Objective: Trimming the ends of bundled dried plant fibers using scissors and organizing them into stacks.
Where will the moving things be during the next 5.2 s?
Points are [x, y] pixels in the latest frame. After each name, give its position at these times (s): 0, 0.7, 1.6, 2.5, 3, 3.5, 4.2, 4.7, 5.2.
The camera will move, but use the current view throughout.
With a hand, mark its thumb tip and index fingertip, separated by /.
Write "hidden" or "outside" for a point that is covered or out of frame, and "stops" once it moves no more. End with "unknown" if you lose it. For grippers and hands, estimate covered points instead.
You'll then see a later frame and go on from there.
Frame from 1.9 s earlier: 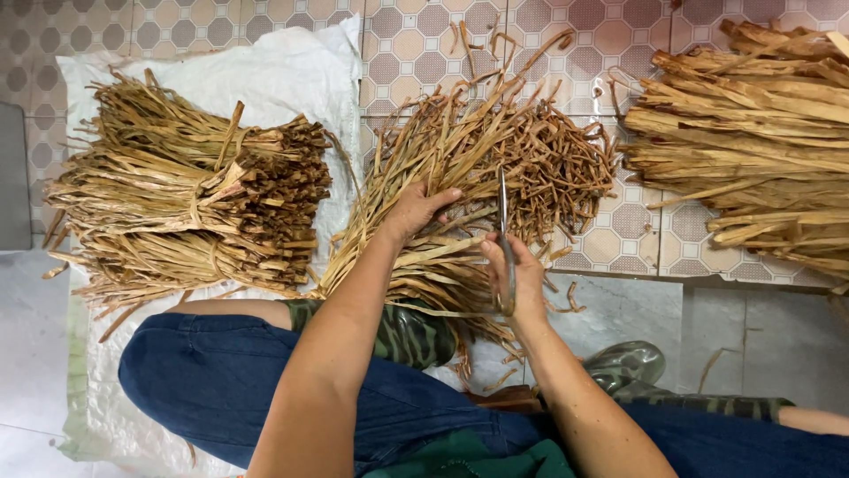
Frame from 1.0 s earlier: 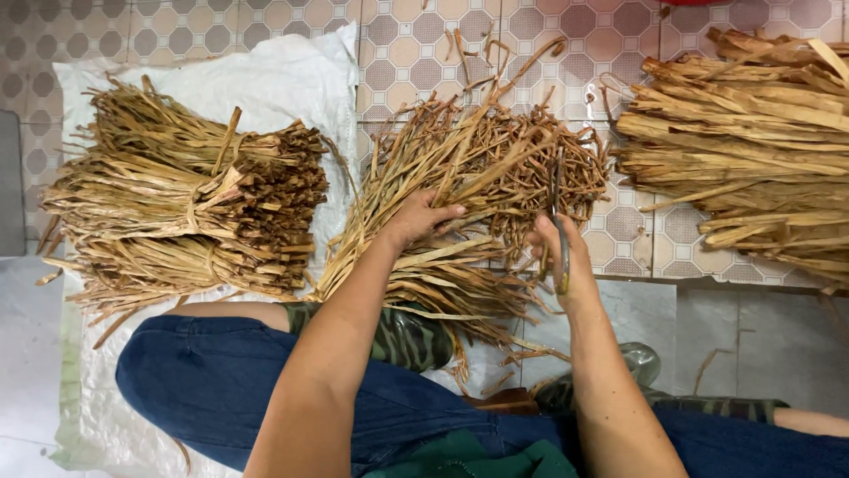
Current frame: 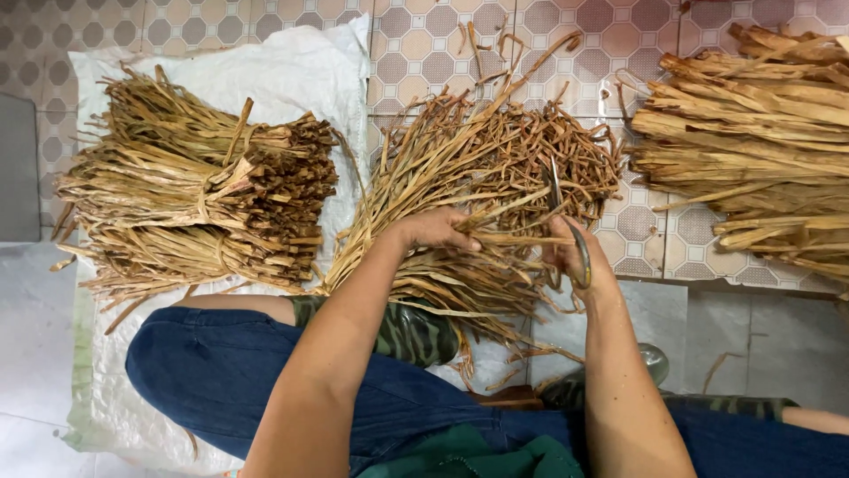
metal scissors: [562, 223] [469, 296] [473, 315] [478, 321] [478, 320] [478, 311] [484, 289] [523, 263] [521, 234]
bunch of dried fibers: hidden hidden hidden hidden hidden hidden [451, 221] [433, 177] [421, 171]
left hand: [478, 250]/[477, 246] [433, 191]/[433, 193] [468, 202]/[448, 177] [538, 4]/[524, 9] unknown
right hand: [551, 218]/[543, 228] [476, 304]/[471, 295] [468, 318]/[469, 307] [467, 317]/[475, 314] [469, 318]/[474, 308] [471, 313]/[476, 303] [473, 298]/[478, 277] [507, 258]/[522, 246] [505, 252]/[515, 222]

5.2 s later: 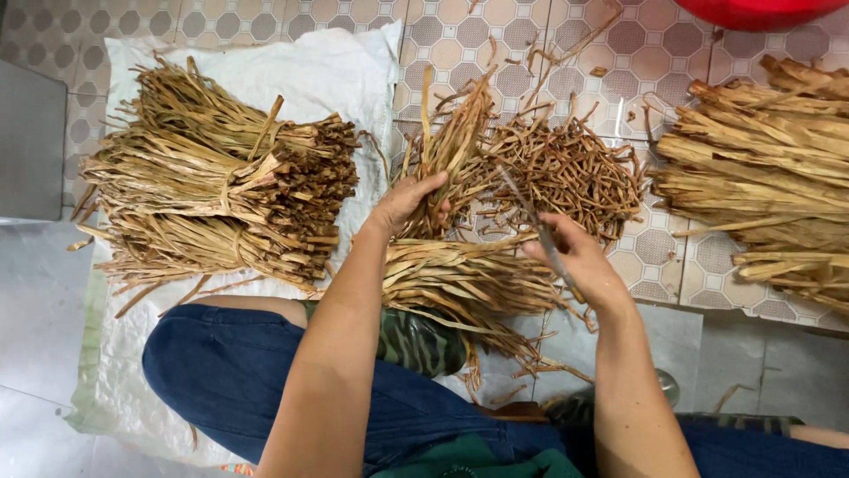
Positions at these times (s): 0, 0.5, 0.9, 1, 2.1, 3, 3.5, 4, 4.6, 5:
metal scissors: [541, 234] [531, 237] [535, 228] [543, 222] [588, 221] [502, 259] [528, 244] [562, 234] [564, 231] [563, 221]
bunch of dried fibers: [444, 166] [457, 175] [460, 179] [460, 179] [461, 182] [460, 177] [462, 182] [468, 186] [479, 168] [484, 167]
left hand: [446, 174]/[455, 186] [471, 190]/[466, 211] [475, 201]/[465, 208] [475, 201]/[463, 210] [475, 198]/[471, 211] [468, 205]/[464, 195] [476, 213]/[475, 205] [489, 214]/[495, 187] [493, 167]/[500, 173] [489, 173]/[500, 175]
right hand: [524, 250]/[535, 222] [510, 235]/[526, 210] [516, 235]/[529, 214] [521, 232]/[531, 215] [566, 213]/[571, 209] [484, 260]/[489, 256] [523, 238]/[511, 237] [554, 222]/[543, 232] [553, 224]/[543, 230] [555, 217]/[549, 203]

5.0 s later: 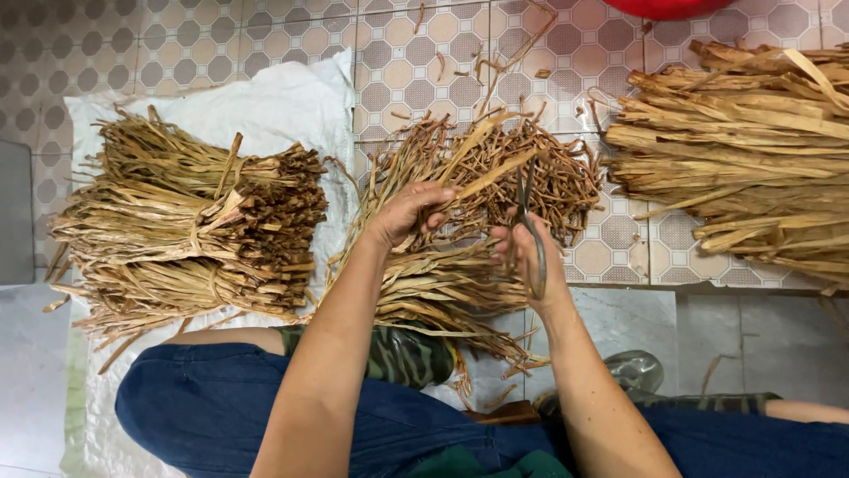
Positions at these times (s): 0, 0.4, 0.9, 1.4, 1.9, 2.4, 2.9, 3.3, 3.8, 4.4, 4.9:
metal scissors: [525, 228] [562, 219] [528, 233] [523, 228] [518, 231] [561, 214] [583, 237] [517, 242] [461, 326] [468, 327] [491, 280]
bunch of dried fibers: [444, 186] [435, 183] [433, 175] [430, 174] [428, 174] [455, 208] [490, 229] [474, 294] hidden hidden hidden
bunch of dried fibers: hidden hidden hidden hidden hidden hidden hidden hidden hidden [434, 243] [431, 219]
left hand: [450, 192]/[461, 192] [440, 190]/[447, 193] [436, 184]/[446, 181] [434, 183]/[444, 183] [431, 183]/[443, 182] [447, 207]/[457, 210] [487, 239]/[485, 246] [483, 295]/[482, 282] [428, 245]/[373, 197] [453, 274]/[436, 245] [432, 248]/[425, 227]
right hand: [516, 226]/[511, 213] [544, 214]/[550, 200] [518, 229]/[511, 227] [528, 222]/[508, 227] [525, 224]/[499, 230] [560, 214]/[539, 220] [596, 208]/[585, 217] [501, 238]/[517, 225] [442, 327]/[451, 315] [448, 327]/[457, 315] [474, 292]/[482, 282]

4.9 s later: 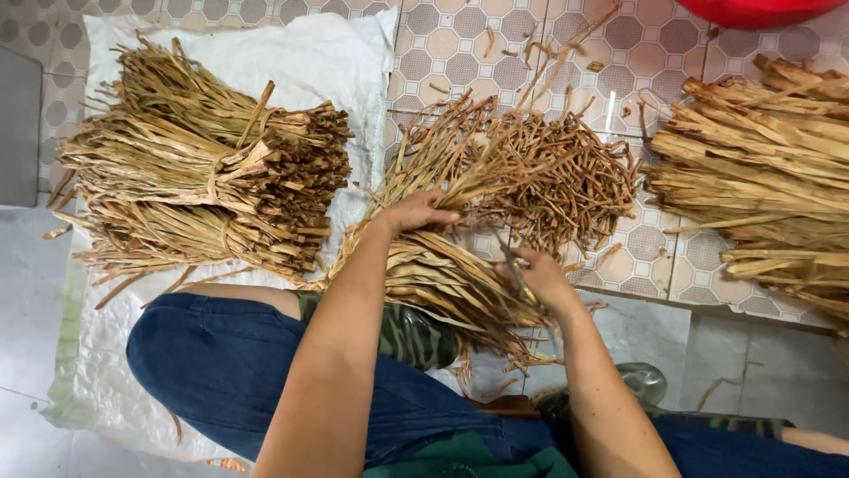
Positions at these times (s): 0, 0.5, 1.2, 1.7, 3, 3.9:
metal scissors: [512, 263] [537, 251] [502, 258] [501, 254] [513, 238] [556, 228]
bunch of dried fibers: [458, 193] [439, 174] [444, 181] [442, 179] [448, 181] [455, 192]
left hand: [456, 223]/[449, 200] [449, 185]/[450, 203] [458, 194]/[448, 209] [454, 196]/[434, 198] [460, 190]/[469, 202] [468, 206]/[457, 220]
right hand: [494, 273]/[501, 264] [519, 251]/[528, 233] [486, 259]/[486, 251] [486, 260]/[490, 250] [492, 250]/[512, 227] [541, 220]/[542, 220]

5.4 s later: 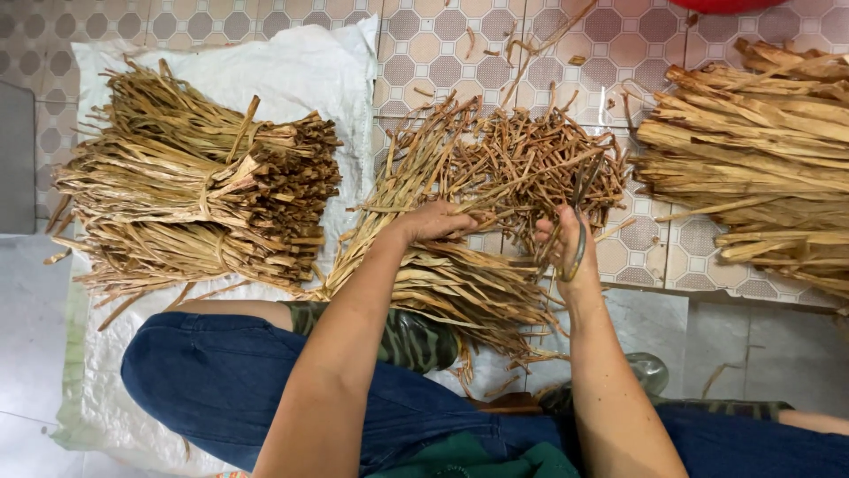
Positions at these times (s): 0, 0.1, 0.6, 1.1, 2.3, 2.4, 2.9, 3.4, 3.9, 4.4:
metal scissors: [573, 223] [578, 221] [610, 217] [472, 290] [471, 271] [474, 260] [519, 240] [518, 223] [519, 227] [526, 237]
bunch of dried fibers: [467, 212] [467, 213] [479, 248] hidden hidden hidden hidden hidden hidden hidden
bunch of dried fibers: hidden hidden hidden hidden [451, 180] [437, 166] [436, 167] [446, 180] [444, 183] [449, 197]
left hand: [475, 225]/[463, 232] [475, 227]/[461, 236] [493, 252]/[477, 266] [432, 181]/[428, 175] [451, 217]/[454, 205] [442, 197]/[443, 191] [433, 174]/[440, 178] [450, 195]/[447, 203] [443, 193]/[444, 200] [449, 205]/[448, 215]
right hand: [567, 209]/[559, 208] [576, 206]/[564, 206] [591, 201]/[586, 210] [466, 276]/[465, 265] [466, 275]/[466, 257] [472, 266]/[470, 251] [496, 240]/[510, 216] [499, 232]/[507, 220] [506, 226]/[505, 227] [505, 236]/[517, 213]

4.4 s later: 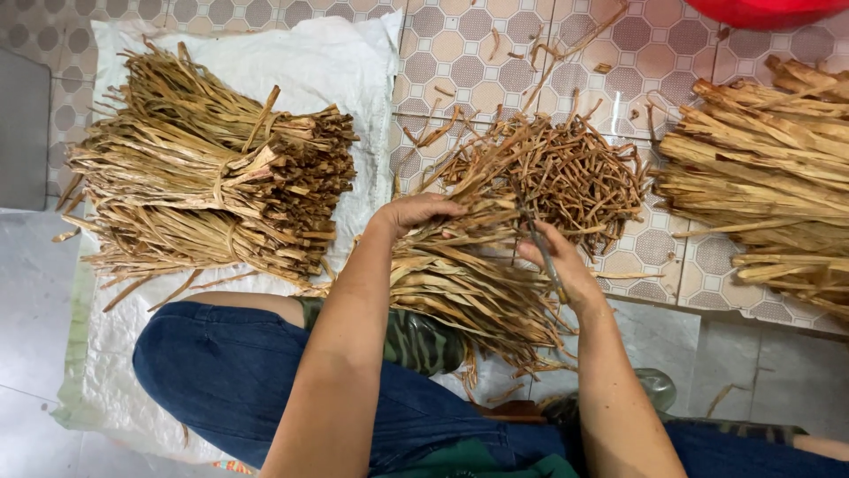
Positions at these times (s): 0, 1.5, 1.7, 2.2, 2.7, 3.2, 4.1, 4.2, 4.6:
metal scissors: [541, 247] [554, 222] [491, 274] [484, 289] [485, 292] [516, 241] [547, 226] [532, 235] [517, 234]
bunch of dried fibers: [464, 202] [489, 265] hidden hidden hidden hidden hidden hidden hidden
bunch of dried fibers: hidden [412, 190] [412, 190] [451, 202] [471, 205] [458, 184] [460, 190] [461, 190] [464, 202]
left hand: [464, 210]/[462, 220] [489, 267]/[474, 263] [476, 243]/[479, 235] [463, 224]/[421, 201] [470, 225]/[457, 221] [463, 195]/[463, 194] [471, 202]/[477, 195] [472, 200]/[478, 194] [474, 213]/[478, 207]
right hand: [520, 245]/[532, 222] [531, 226]/[546, 214] [484, 273]/[490, 257] [477, 295]/[485, 283] [474, 292]/[481, 279] [499, 255]/[517, 235] [527, 226]/[537, 223] [514, 238]/[529, 228] [499, 239]/[507, 228]

